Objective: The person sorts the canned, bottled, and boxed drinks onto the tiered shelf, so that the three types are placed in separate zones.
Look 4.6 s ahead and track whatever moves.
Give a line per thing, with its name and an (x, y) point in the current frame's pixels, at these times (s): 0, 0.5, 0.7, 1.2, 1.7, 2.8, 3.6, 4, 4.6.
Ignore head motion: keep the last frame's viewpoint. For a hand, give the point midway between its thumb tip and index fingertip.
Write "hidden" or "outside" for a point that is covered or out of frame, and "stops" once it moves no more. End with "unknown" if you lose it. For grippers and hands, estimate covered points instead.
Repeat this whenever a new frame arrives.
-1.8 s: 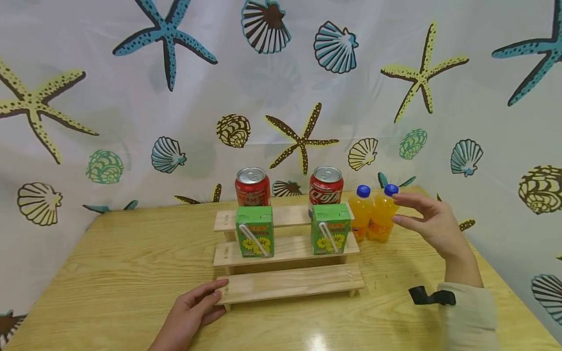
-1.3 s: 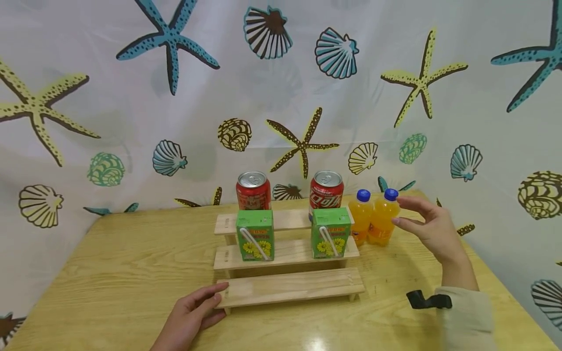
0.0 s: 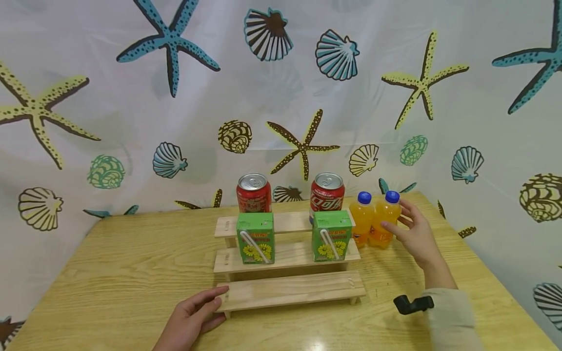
orange soda bottle with blue cap: (385, 220) (385, 221) (385, 220) (385, 220) (387, 221) (398, 212) (402, 210) (403, 211) (397, 214)
right hand: (365, 205) (363, 208) (360, 210) (359, 210) (363, 209) (373, 201) (376, 198) (377, 198) (370, 203)

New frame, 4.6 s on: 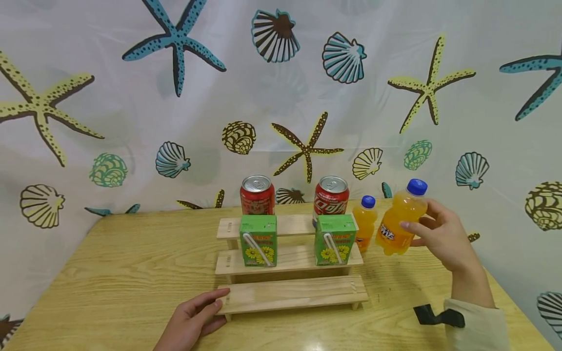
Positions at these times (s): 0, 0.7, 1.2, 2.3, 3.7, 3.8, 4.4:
orange soda bottle with blue cap: (402, 218) (404, 223) (400, 230) (373, 241) (340, 249) (338, 249) (318, 253)
right hand: (374, 207) (377, 207) (374, 212) (351, 219) (321, 229) (318, 230) (301, 233)

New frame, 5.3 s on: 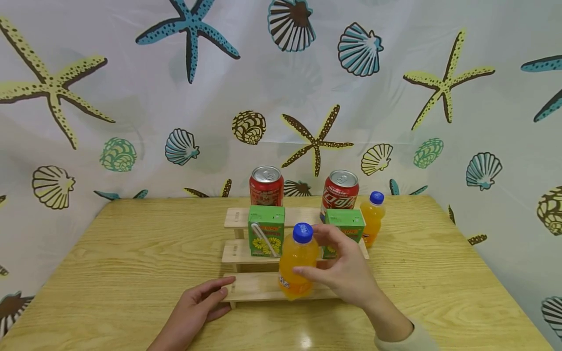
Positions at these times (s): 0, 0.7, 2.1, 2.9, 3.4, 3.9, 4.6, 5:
orange soda bottle with blue cap: (299, 263) (279, 265) (269, 266) stops
right hand: (282, 243) (267, 245) (263, 243) (275, 242) (282, 241) (291, 240) (316, 226) (330, 218)

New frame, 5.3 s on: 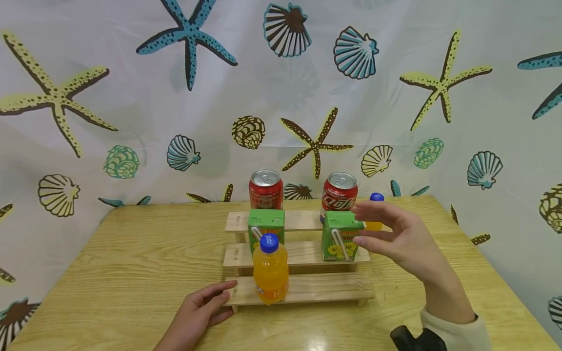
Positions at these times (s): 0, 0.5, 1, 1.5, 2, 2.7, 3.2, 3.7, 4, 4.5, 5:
right hand: (334, 217) (341, 215) (344, 217) (350, 215) (353, 213) (354, 210) stops

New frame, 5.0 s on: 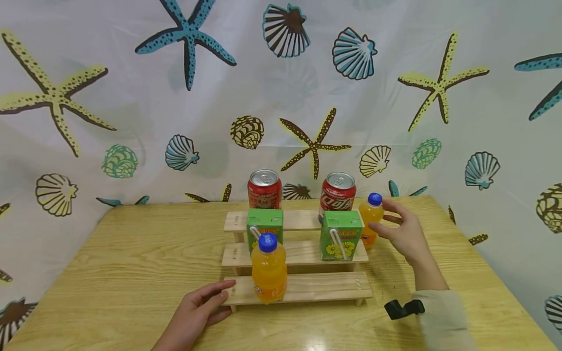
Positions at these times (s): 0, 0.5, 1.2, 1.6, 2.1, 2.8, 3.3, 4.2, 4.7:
orange soda bottle with blue cap: (371, 220) (371, 220) (370, 221) (371, 222) (374, 219) (380, 217) (383, 217) (387, 221) (387, 229)

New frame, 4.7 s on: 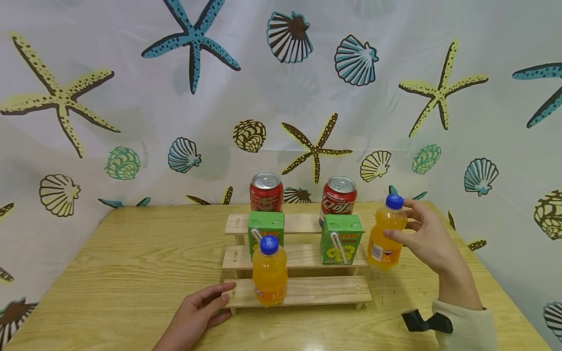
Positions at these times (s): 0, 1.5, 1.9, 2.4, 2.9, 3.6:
orange soda bottle with blue cap: (387, 233) (381, 255) (378, 258) (369, 263) (361, 268) (352, 268)
right hand: (363, 210) (354, 229) (351, 234) (345, 241) (339, 246) (331, 246)

